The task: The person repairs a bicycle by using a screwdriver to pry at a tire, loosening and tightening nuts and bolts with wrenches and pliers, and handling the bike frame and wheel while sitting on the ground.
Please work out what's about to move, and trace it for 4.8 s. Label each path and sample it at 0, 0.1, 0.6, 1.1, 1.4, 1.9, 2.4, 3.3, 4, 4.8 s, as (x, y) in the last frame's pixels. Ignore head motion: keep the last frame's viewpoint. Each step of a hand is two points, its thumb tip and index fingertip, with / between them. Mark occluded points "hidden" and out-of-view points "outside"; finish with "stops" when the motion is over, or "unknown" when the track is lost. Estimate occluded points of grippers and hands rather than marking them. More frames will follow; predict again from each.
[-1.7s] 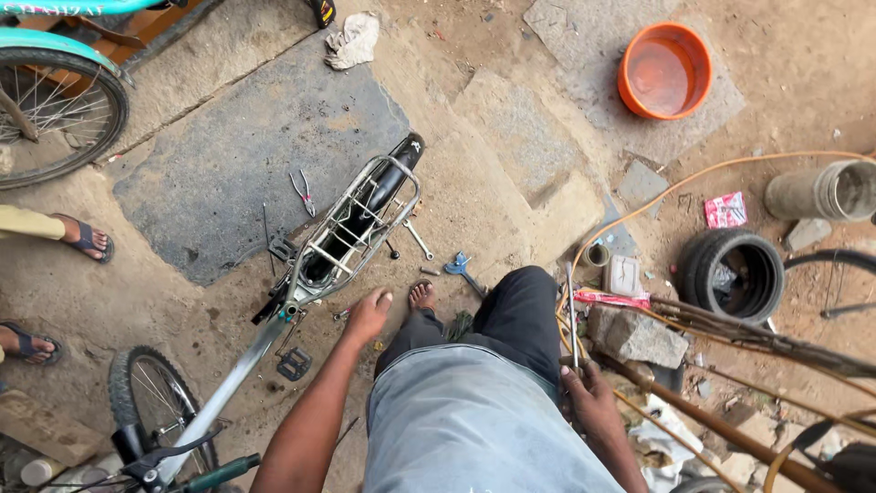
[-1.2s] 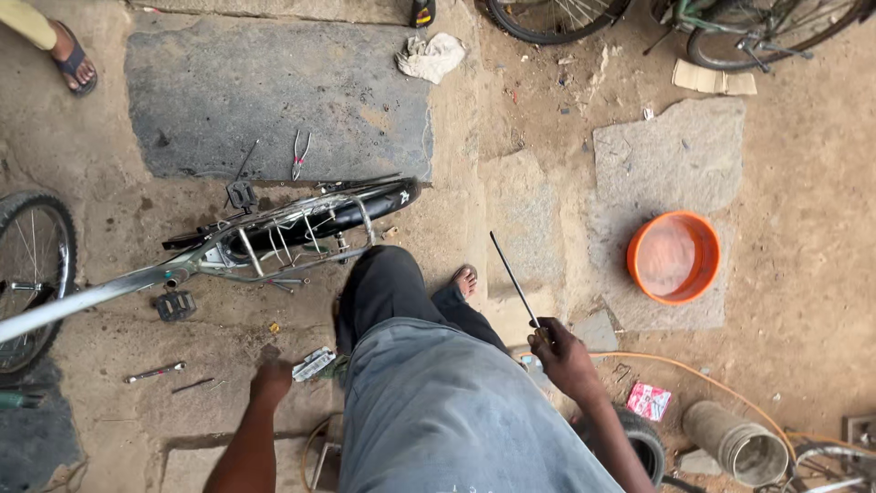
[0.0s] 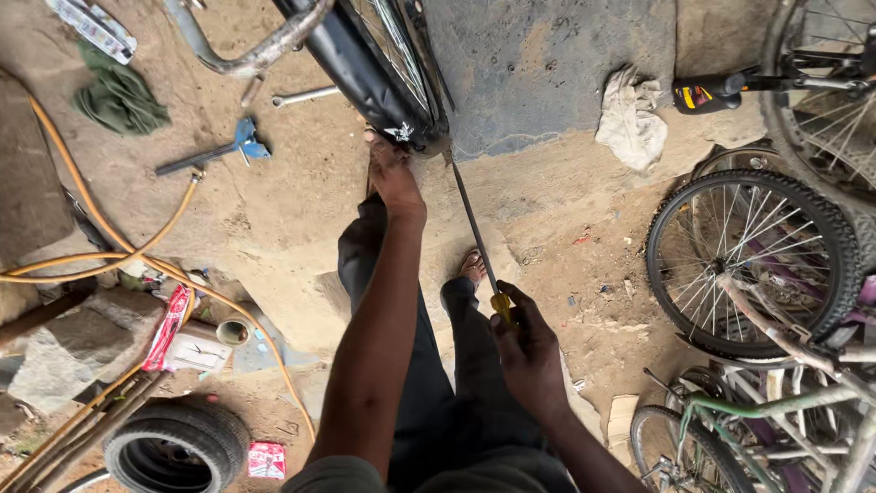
long yellow-handled screwdriver: (480, 249) (478, 257) (460, 237) (462, 226) (463, 223) (466, 219) (460, 218) (464, 220) (463, 235) (477, 228)
pale green bicycle with rear rack: (349, 48) (361, 68) (402, 93) (405, 98) (405, 102) (395, 94) (370, 78) (374, 92) (368, 91) (365, 90)
left hand: (376, 137)/(390, 135) (380, 140)/(395, 134) (383, 146)/(401, 129) (372, 136)/(409, 130) (373, 134)/(412, 154) (372, 132)/(408, 157) (370, 132)/(402, 115) (372, 138)/(399, 118) (371, 143)/(398, 118) (373, 145)/(401, 129)
right hand: (498, 320)/(502, 290) (491, 322)/(495, 293) (474, 297)/(479, 273) (483, 285)/(484, 262) (490, 274)/(485, 258) (489, 280)/(499, 256) (478, 283)/(478, 264) (496, 272)/(487, 259) (490, 280)/(477, 264) (507, 266)/(493, 262)

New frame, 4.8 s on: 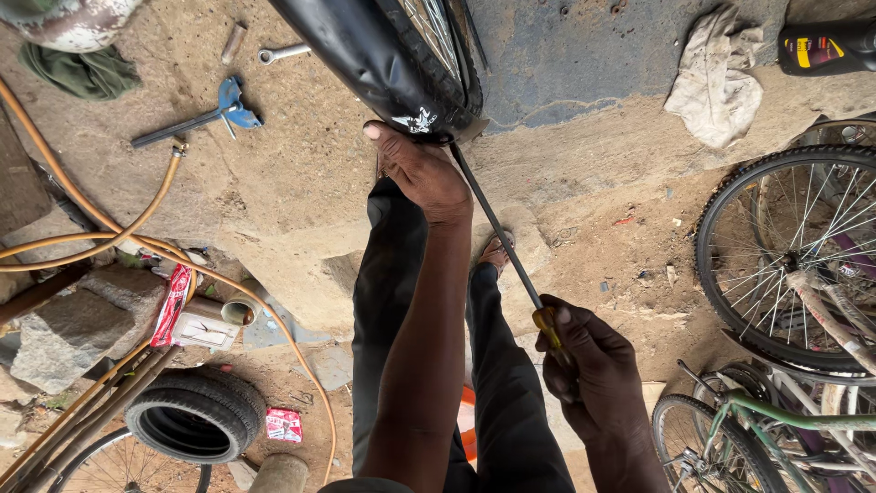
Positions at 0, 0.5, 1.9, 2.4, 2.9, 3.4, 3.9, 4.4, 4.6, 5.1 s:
long yellow-handled screwdriver: (515, 260) (499, 250) (488, 258) (501, 257) (490, 276) (483, 272) (482, 259) (497, 261) (505, 266) (459, 179)
pale green bicycle with rear rack: (370, 48) (366, 41) (303, 3) outside outside outside outside outside outside outside
left hand: (371, 141)/(412, 112) (370, 137)/(424, 122) (372, 152)/(410, 129) (369, 141)/(408, 109) (362, 140)/(396, 117) (361, 133)/(407, 94) (417, 133)/(375, 102) (394, 125)/(380, 105) (360, 126)/(402, 109) (361, 128)/(389, 91)
right hand: (556, 320)/(534, 309) (544, 322)/(521, 304) (513, 339)/(521, 313) (525, 341)/(537, 303) (507, 350)/(517, 312) (493, 356)/(500, 317) (498, 351)/(510, 306) (518, 349)/(536, 311) (503, 334)/(527, 304) (463, 202)/(467, 175)

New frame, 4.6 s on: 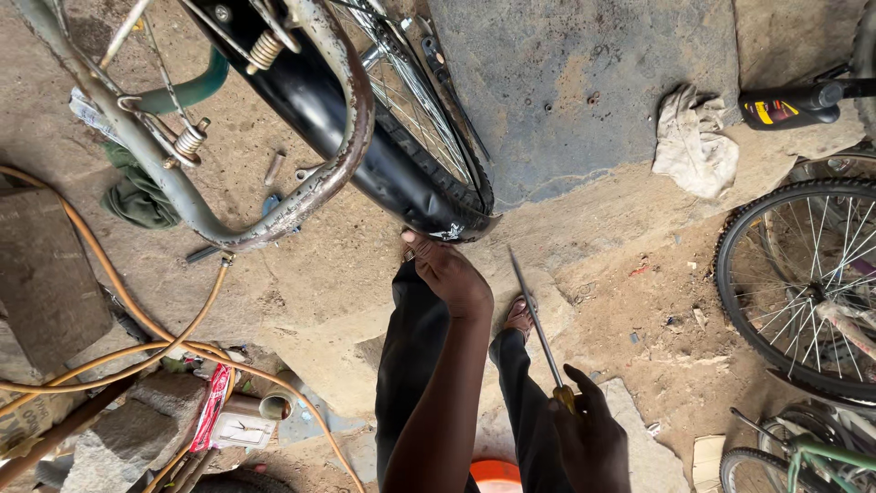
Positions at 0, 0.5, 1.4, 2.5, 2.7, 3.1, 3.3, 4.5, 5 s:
long yellow-handled screwdriver: (541, 333) (484, 256) (550, 322) (469, 136) (459, 125) (445, 110) (484, 120) (457, 101) (432, 90)
pale green bicycle with rear rack: (322, 96) (322, 83) (344, 23) outside outside outside outside (239, 13) (255, 18)
left hand: (405, 232)/(434, 210) (409, 237)/(425, 202) (397, 173)/(427, 152) (376, 143)/(381, 149) (203, 138)/(204, 126) (278, 181)/(272, 171) (366, 64)/(260, 64) (359, 45)/(276, 79) (357, 40)/(275, 70)
right hand: (550, 399)/(567, 367) (490, 276)/(491, 252) (564, 357)/(565, 338) (485, 155)/(483, 155) (466, 140)/(458, 130) (458, 129)/(455, 131) (496, 149)/(494, 145) (479, 139)/(471, 141) (433, 106)/(435, 120)

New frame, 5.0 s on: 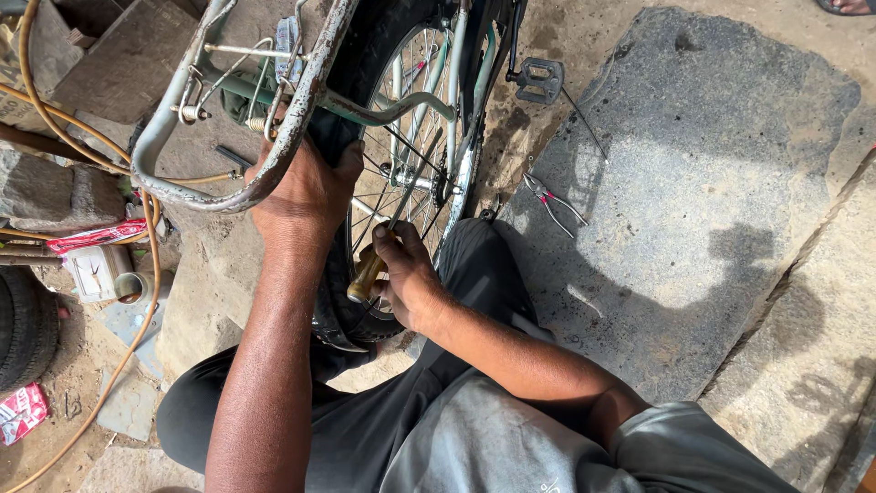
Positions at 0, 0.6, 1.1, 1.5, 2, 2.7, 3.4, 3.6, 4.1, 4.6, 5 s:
long yellow-handled screwdriver: (393, 223) (386, 203) (395, 200) (422, 203) (440, 215) (461, 222) (452, 184) (452, 175) (439, 154) (423, 139) (423, 124)
pale green bicycle with rear rack: (376, 89) (378, 87) (375, 84) (382, 83) (387, 88) (388, 91) (385, 100) (387, 101) (383, 103) (384, 115) (383, 119)
left hand: (359, 151)/(295, 114) (360, 152)/(297, 117) (358, 151)/(291, 102) (380, 166)/(318, 128) (397, 121)/(414, 82) (392, 121)/(408, 91) (405, 110)/(404, 98) (411, 112)/(406, 101) (405, 115)/(400, 113) (409, 108)/(402, 107) (411, 100)/(403, 108)
right hand: (379, 230)/(378, 239) (387, 218)/(376, 221) (386, 223)/(380, 222) (389, 231)/(384, 227) (387, 230)/(383, 226) (394, 226)/(387, 221) (406, 213)/(397, 230) (409, 215)/(403, 233) (410, 202)/(403, 219) (412, 201)/(402, 216) (424, 199)/(417, 217)

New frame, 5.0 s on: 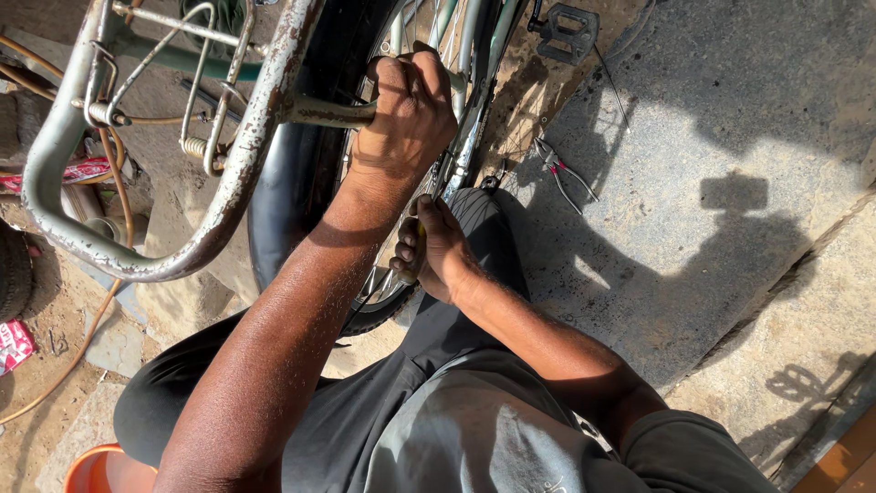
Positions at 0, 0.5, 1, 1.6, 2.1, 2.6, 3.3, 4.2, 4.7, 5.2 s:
long yellow-handled screwdriver: (434, 196) (424, 246) (413, 299) (572, 244) (563, 250) (554, 257) stops
pale green bicycle with rear rack: (376, 75) (353, 85) (341, 91) (339, 91) (274, 135) (248, 48) (232, 118) (439, 75) outside (163, 104)
left hand: (412, 79)/(403, 88) (455, 190)/(484, 136) (339, 279)/(232, 242) (322, 278)/(217, 246) (176, 170)/(99, 140) outside (63, 199)/(52, 250) unknown
right hand: (423, 195)/(414, 214) (379, 248)/(372, 245) (420, 311)/(411, 310) (568, 269)/(576, 267) (485, 177)/(489, 157) (438, 200)/(445, 179) (534, 127)/(565, 106) outside (539, 186)/(553, 167) (460, 75)/(481, 18)

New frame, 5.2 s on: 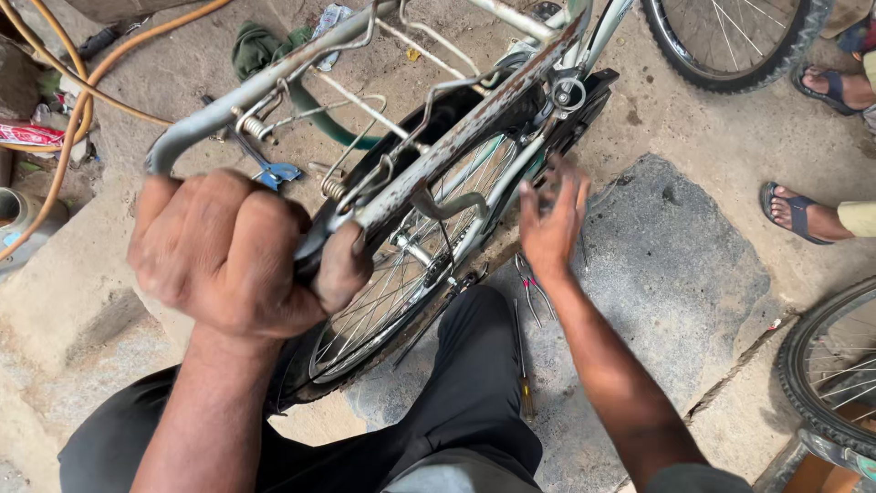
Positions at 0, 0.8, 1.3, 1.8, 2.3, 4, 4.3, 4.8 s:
long yellow-handled screwdriver: (523, 363) (523, 363) (523, 363) (523, 363) hidden (527, 364) (541, 370) (536, 337)
pale green bicycle with rear rack: (472, 157) (430, 138) (432, 143) (451, 162) (435, 168) (459, 281) (468, 233) (465, 235)
left hand: (342, 212)/(273, 240) (291, 128)/(217, 137) (282, 134)/(223, 156) (275, 132)/(228, 162) (254, 139)/(226, 156) (332, 237)/(285, 250) (274, 204)/(290, 169) (289, 210)/(279, 219)
right hand: (520, 188)/(554, 158) (498, 128)/(553, 55) (500, 131)/(552, 61) (444, 286)/(464, 253) (434, 289)/(463, 258) (539, 369)/(535, 377) (532, 382)/(541, 371) (530, 338)/(536, 336)

